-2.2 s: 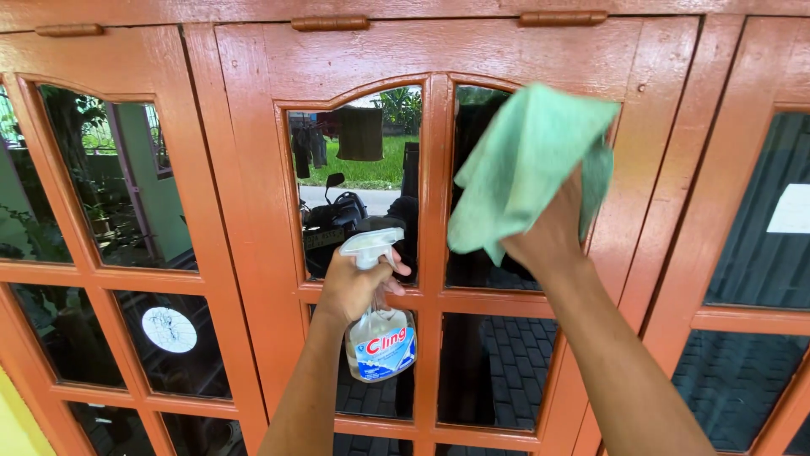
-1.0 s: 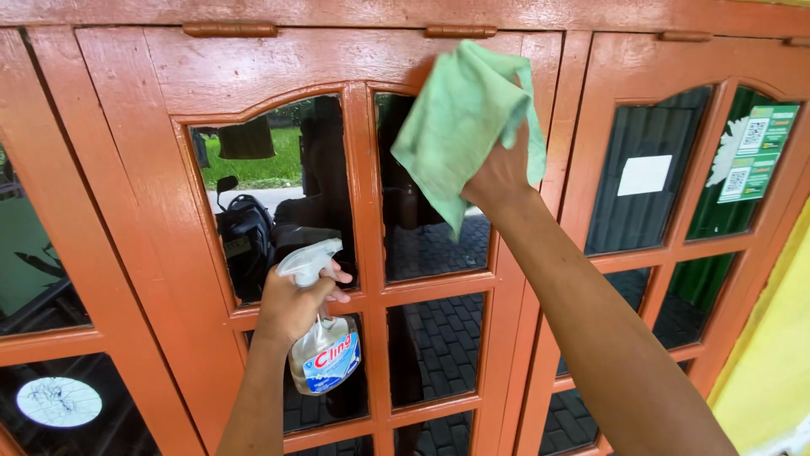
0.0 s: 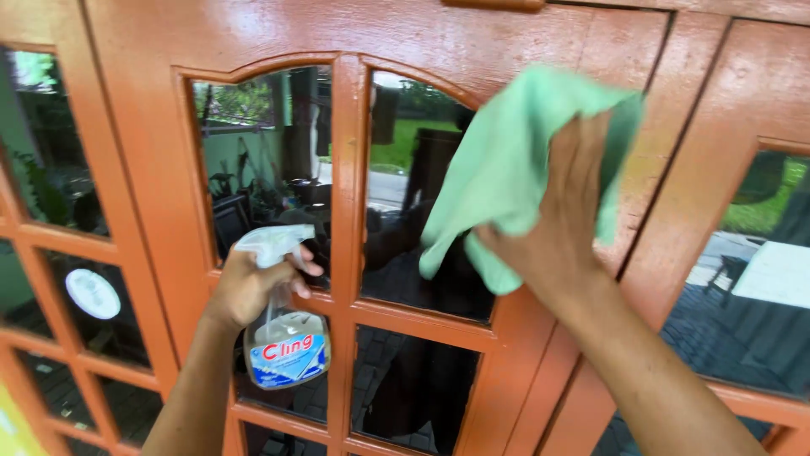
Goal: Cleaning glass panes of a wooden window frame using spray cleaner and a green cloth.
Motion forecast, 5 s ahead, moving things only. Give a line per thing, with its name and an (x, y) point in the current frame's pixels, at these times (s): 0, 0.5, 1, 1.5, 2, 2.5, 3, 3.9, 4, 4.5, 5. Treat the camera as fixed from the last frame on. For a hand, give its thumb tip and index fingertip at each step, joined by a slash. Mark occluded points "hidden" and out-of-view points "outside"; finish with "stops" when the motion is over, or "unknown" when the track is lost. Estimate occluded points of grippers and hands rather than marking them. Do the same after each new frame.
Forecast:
clear Cling spray bottle: (283, 322) (277, 319) (247, 275) (240, 250) (252, 227) (253, 228) (252, 231) (251, 231) (248, 233) (259, 229) (256, 230)
green cloth: (525, 171) (393, 271) (406, 178) (370, 152) (330, 294) (362, 150) (474, 215) (440, 221) (431, 270) (536, 159) (482, 145)
left hand: (293, 270)/(305, 256) (291, 268)/(308, 259) (284, 215)/(300, 181) (274, 183)/(293, 134) (276, 180)/(313, 150) (286, 174)/(303, 165) (278, 181)/(311, 153) (274, 185)/(311, 146) (273, 184)/(310, 147) (284, 181)/(318, 150) (283, 184)/(314, 156)
right hand: (447, 209)/(492, 128) (377, 313)/(381, 264) (382, 221)/(401, 162) (327, 179)/(352, 119) (323, 317)/(332, 266) (367, 153)/(390, 116) (495, 219)/(498, 175) (399, 246)/(432, 200) (397, 302)/(417, 275) (488, 145)/(592, 94) (427, 162)/(453, 114)

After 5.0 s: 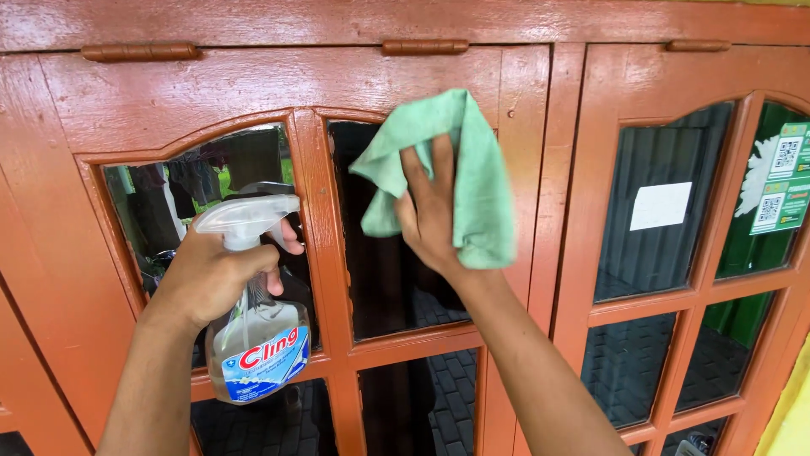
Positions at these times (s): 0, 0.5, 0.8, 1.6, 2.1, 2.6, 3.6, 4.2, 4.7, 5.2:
clear Cling spray bottle: (256, 315) (251, 316) (253, 315) (244, 313) (250, 329) (258, 332) (258, 330) (268, 320) stops
green cloth: (443, 171) (452, 309) (484, 167) (445, 244) (456, 323) (395, 239) (369, 201) (449, 330) (404, 270) (397, 254)
left hand: (271, 258)/(294, 221) (267, 258)/(287, 235) (271, 258)/(289, 240) (269, 249)/(285, 230) (268, 263)/(284, 243) (263, 265)/(283, 238) (276, 256)/(291, 238) (280, 255)/(296, 242) (272, 257)/(287, 228) (270, 254)/(289, 227)
right hand: (398, 197)/(409, 151) (430, 324)/(423, 286) (439, 197)/(468, 135) (406, 262)/(446, 199) (423, 337)/(433, 285) (363, 268)/(368, 203) (342, 216)/(354, 135) (413, 324)/(405, 312) (389, 298)/(382, 264) (378, 281)/(373, 237)

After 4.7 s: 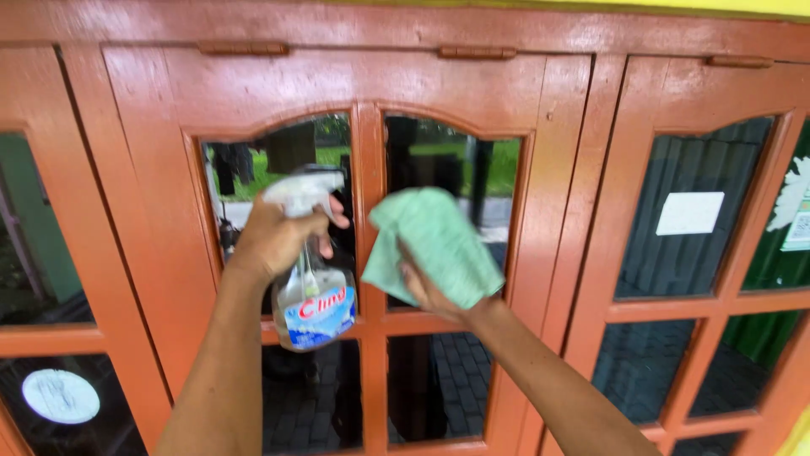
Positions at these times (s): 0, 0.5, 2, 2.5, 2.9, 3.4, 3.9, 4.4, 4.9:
clear Cling spray bottle: (313, 275) (312, 275) (304, 279) (310, 277) (317, 279) (318, 279) (328, 292) (349, 316) (398, 287)
green cloth: (430, 247) (426, 232) (502, 300) (491, 170) (491, 184) (486, 192) (486, 212) (480, 244) (477, 318)
left hand: (323, 224)/(337, 202) (321, 222)/(338, 201) (315, 226)/(334, 212) (319, 223)/(339, 211) (312, 225)/(338, 209) (326, 209)/(329, 195) (326, 253)/(333, 200) (379, 242)/(356, 226) (432, 217)/(414, 211)
right hand: (415, 271)/(411, 240) (407, 254)/(406, 215) (477, 298)/(473, 262) (433, 166)/(467, 123) (435, 182)/(450, 148) (433, 193)/(446, 173) (429, 213)/(448, 180) (424, 243)/(447, 207) (441, 321)/(453, 294)

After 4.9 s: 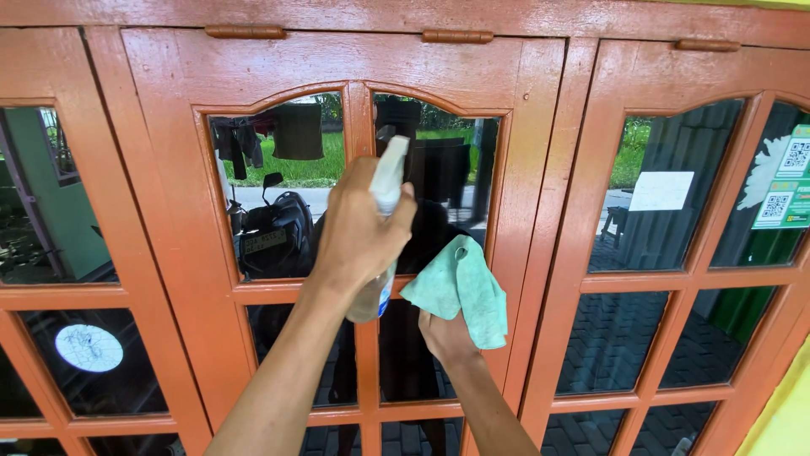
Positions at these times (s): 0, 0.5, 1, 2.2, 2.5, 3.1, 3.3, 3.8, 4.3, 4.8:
clear Cling spray bottle: (377, 253) (361, 372) (309, 292) (302, 295) (301, 297) (299, 288) (304, 262) (303, 243) (300, 245) (297, 237)
green cloth: (459, 289) (481, 301) (434, 92) (404, 290) (448, 120) (425, 207) (439, 252) (485, 174) (468, 150) (463, 206)
left hand: (408, 190)/(393, 184) (389, 310)/(384, 290) (326, 239)/(329, 229) (312, 246)/(321, 239) (310, 244)/(319, 240) (304, 245)/(318, 228) (311, 222)/(326, 191) (302, 192)/(312, 185) (303, 190)/(311, 187) (304, 184)/(320, 173)
right hand: (426, 291)/(437, 266) (464, 308)/(484, 270) (395, 86)/(433, 30) (389, 294)/(405, 260) (403, 137)/(447, 85) (387, 234)/(405, 183) (400, 275)/(417, 232) (437, 195)/(480, 147) (430, 157)/(470, 115) (426, 212)/(454, 177)

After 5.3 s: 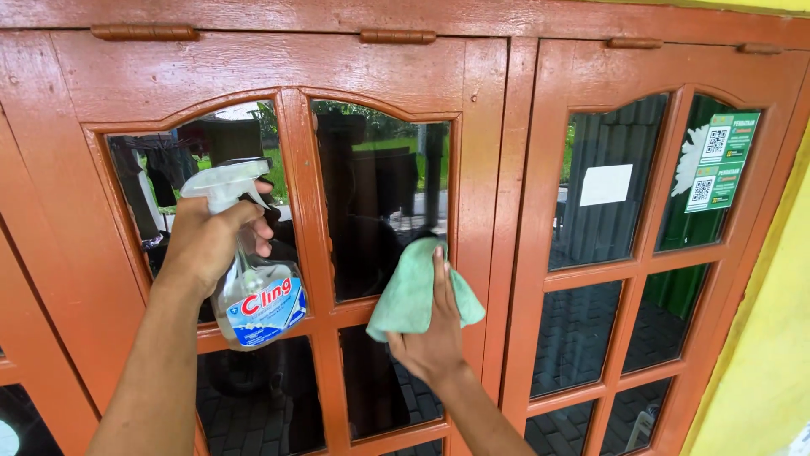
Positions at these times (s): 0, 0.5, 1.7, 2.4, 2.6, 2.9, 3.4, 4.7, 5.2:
green cloth: (421, 291) (438, 221) (396, 151) (364, 211) (382, 298) (428, 239) (382, 186) (417, 315) (337, 176)
right hand: (383, 316)/(413, 262) (413, 234)/(416, 214) (372, 129)/(352, 143) (320, 238)/(322, 186) (359, 329)/(347, 286) (401, 259)/(407, 216) (367, 200)/(371, 157) (391, 315)/(410, 278) (319, 182)/(308, 137)

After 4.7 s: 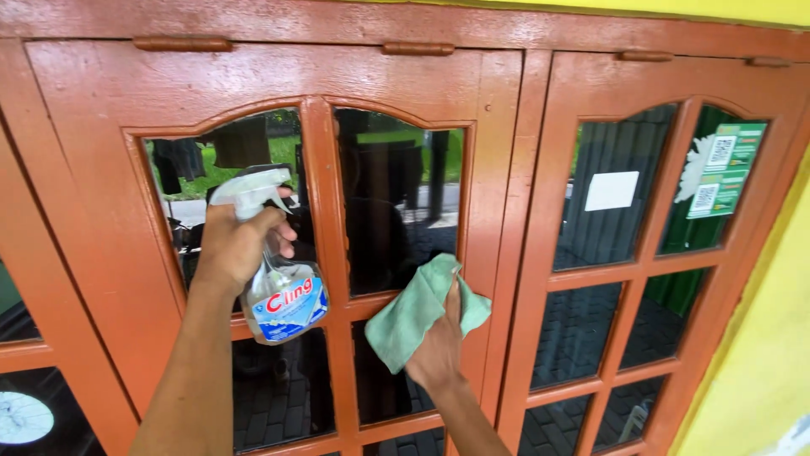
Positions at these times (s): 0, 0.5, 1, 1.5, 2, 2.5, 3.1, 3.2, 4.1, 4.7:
green cloth: (424, 312) (351, 174) (444, 181) (443, 240) (445, 194) (439, 244) (431, 178) (432, 195) (415, 159) (400, 229)
right hand: (398, 311)/(418, 275) (334, 179)/(325, 135) (431, 189)/(427, 149) (425, 244)/(441, 202) (408, 211)/(433, 168) (415, 265)/(441, 215) (390, 187)/(428, 143) (389, 202)/(422, 158) (381, 179)/(393, 131) (378, 250)/(369, 202)

